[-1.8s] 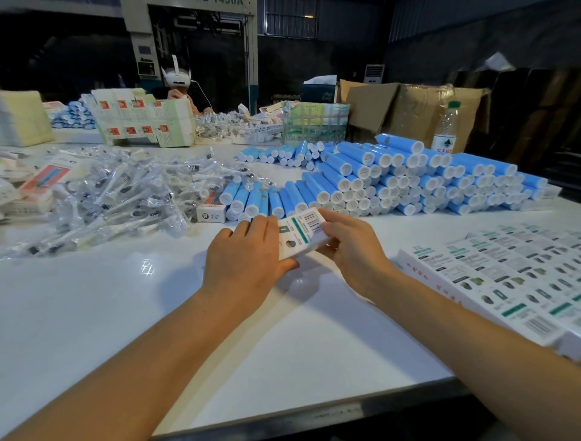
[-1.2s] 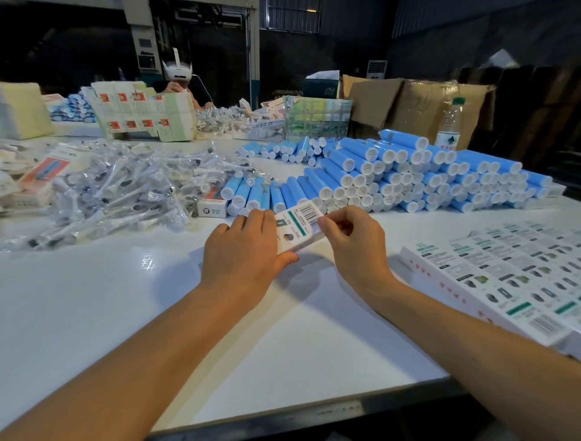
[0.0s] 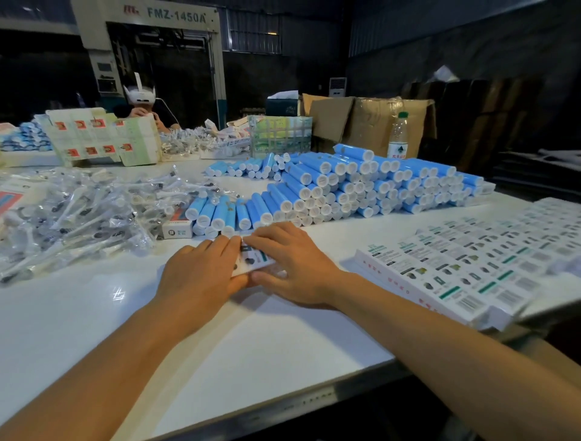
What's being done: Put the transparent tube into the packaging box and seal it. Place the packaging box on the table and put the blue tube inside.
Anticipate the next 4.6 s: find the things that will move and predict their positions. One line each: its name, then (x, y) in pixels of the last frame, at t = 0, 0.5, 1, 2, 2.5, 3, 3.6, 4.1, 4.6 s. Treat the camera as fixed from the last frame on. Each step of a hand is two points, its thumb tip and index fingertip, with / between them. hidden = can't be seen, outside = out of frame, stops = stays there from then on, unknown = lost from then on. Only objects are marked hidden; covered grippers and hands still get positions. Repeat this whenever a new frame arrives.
white printed packaging box: (234, 261) (348, 292) (403, 284) hidden hidden hidden (403, 282) stops
white printed packaging box: hidden hidden hidden outside hidden hidden (225, 247) (217, 250) (208, 263)
left hand: (260, 264)/(247, 231) (251, 261)/(240, 240) (266, 269)/(261, 266) unknown
right hand: (251, 270)/(244, 236) (365, 306)/(374, 297) (398, 286)/(413, 277) unknown

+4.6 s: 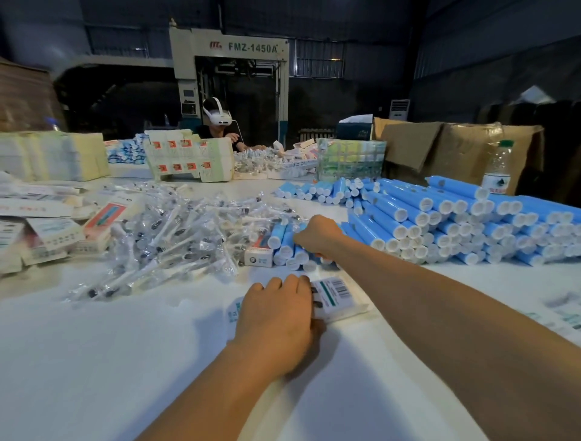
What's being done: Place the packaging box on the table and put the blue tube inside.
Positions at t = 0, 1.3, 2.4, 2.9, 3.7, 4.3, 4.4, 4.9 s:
white printed packaging box: (295, 305) (304, 284) hidden hidden (303, 293) (312, 291) (306, 287) (304, 286)
blue tube with white cap: (309, 244) (379, 245) hidden hidden hidden hidden hidden hidden
brush head in clear wrapper: hidden hidden (147, 269) (151, 261) (382, 254) hidden hidden hidden
left hand: (327, 311)/(308, 284) (323, 288)/(297, 245) unknown
right hand: (302, 237)/(310, 240) (385, 228)/(416, 209) (195, 265)/(182, 270) (181, 266)/(174, 263) (408, 245)/(407, 238) (366, 246)/(351, 249) (381, 244)/(370, 251) (360, 267)/(354, 252)

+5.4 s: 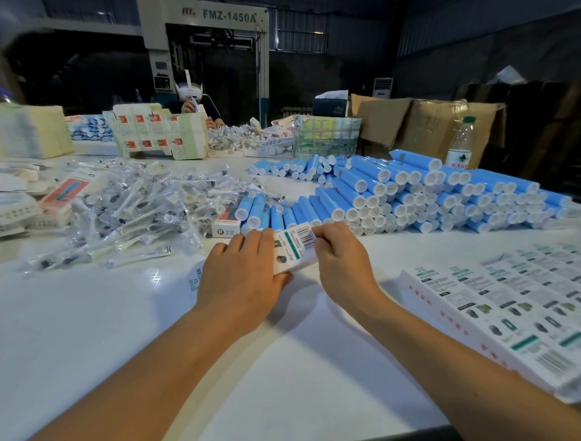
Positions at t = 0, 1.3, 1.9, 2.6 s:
left hand: (292, 261)/(270, 217) (296, 263)/(273, 213) (285, 274)/(265, 226) (275, 281)/(251, 235)
right hand: (318, 231)/(306, 243) (318, 234)/(311, 228) (318, 235)/(302, 221) (319, 239)/(311, 252)

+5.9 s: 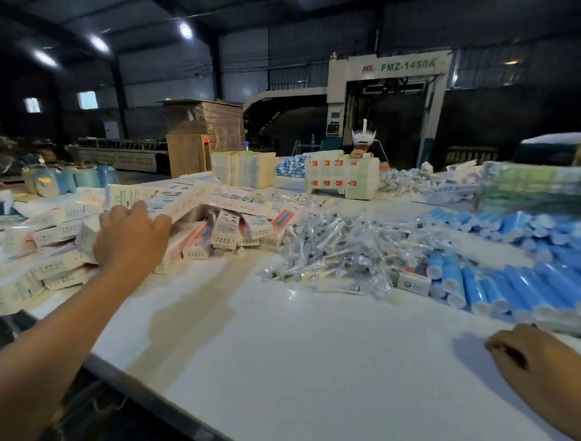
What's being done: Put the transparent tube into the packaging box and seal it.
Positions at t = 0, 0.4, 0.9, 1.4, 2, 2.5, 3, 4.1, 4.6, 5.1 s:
white printed packaging box: hidden (476, 311) (501, 339) (489, 353) (498, 355) (487, 340) (498, 337) hidden (488, 352) (512, 352)
blue tube with white cap: hidden hidden hidden (568, 300) (558, 298) outside outside hidden hidden hidden
brush head in clear wrapper: (338, 289) (338, 289) (338, 289) (338, 289) (338, 289) (338, 289) (338, 289) (325, 285) (522, 256) outside

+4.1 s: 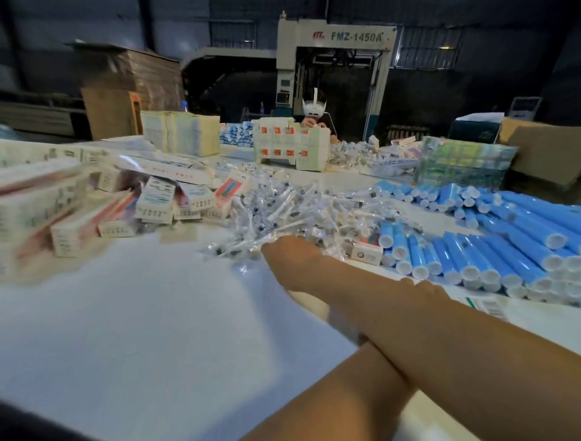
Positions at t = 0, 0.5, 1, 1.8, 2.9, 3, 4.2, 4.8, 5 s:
white printed packaging box: hidden (430, 313) (452, 311) (442, 294) (444, 305) (441, 300) (441, 305) (440, 307) (443, 302)
brush head in clear wrapper: (272, 259) (468, 219) (532, 295) hidden hidden hidden hidden hidden hidden
right hand: (285, 258)/(275, 257) (476, 203)/(475, 172) (567, 293)/(574, 286) (536, 298)/(519, 318) (520, 286)/(529, 268) (519, 285)/(578, 264) (523, 313)/(510, 291) (528, 310)/(505, 279) (517, 308)/(506, 280)

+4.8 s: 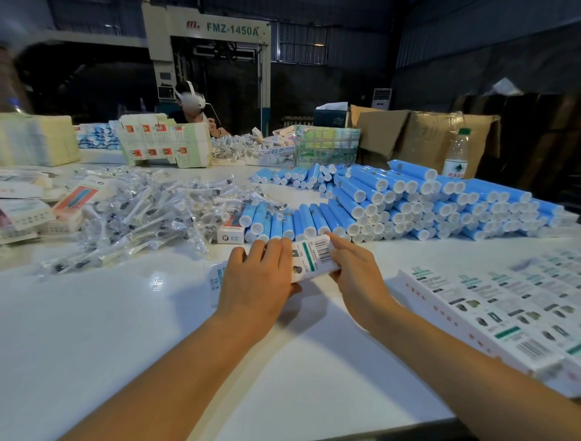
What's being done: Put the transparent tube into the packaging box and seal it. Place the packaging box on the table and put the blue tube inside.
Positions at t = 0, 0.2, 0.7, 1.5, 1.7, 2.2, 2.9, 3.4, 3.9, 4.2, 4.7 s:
white printed packaging box: (477, 318) (477, 318) (477, 318) (477, 318) (477, 318) (477, 318) (477, 318) (477, 318) (412, 315) (476, 316) hidden
white printed packaging box: (277, 265) (276, 259) (274, 261) (271, 262) (273, 262) (273, 263) (276, 271) (273, 275) (417, 316) (482, 316) hidden
left hand: (298, 290)/(276, 239) (306, 270)/(283, 222) (304, 268)/(279, 223) (302, 268)/(275, 227) (303, 268)/(276, 226) (306, 271)/(280, 226) (312, 276)/(290, 229) (302, 285)/(289, 250) (294, 277)/(284, 248) (302, 280)/(292, 264) (285, 280)/(283, 279)
right hand: (332, 249)/(320, 231) (324, 250)/(320, 231) (324, 244)/(330, 252) (322, 243)/(332, 257) (324, 246)/(336, 258) (324, 249)/(333, 262) (324, 250)/(326, 248) (300, 286)/(288, 234) (423, 347)/(422, 327) (492, 332)/(495, 305) (288, 261)/(285, 268)

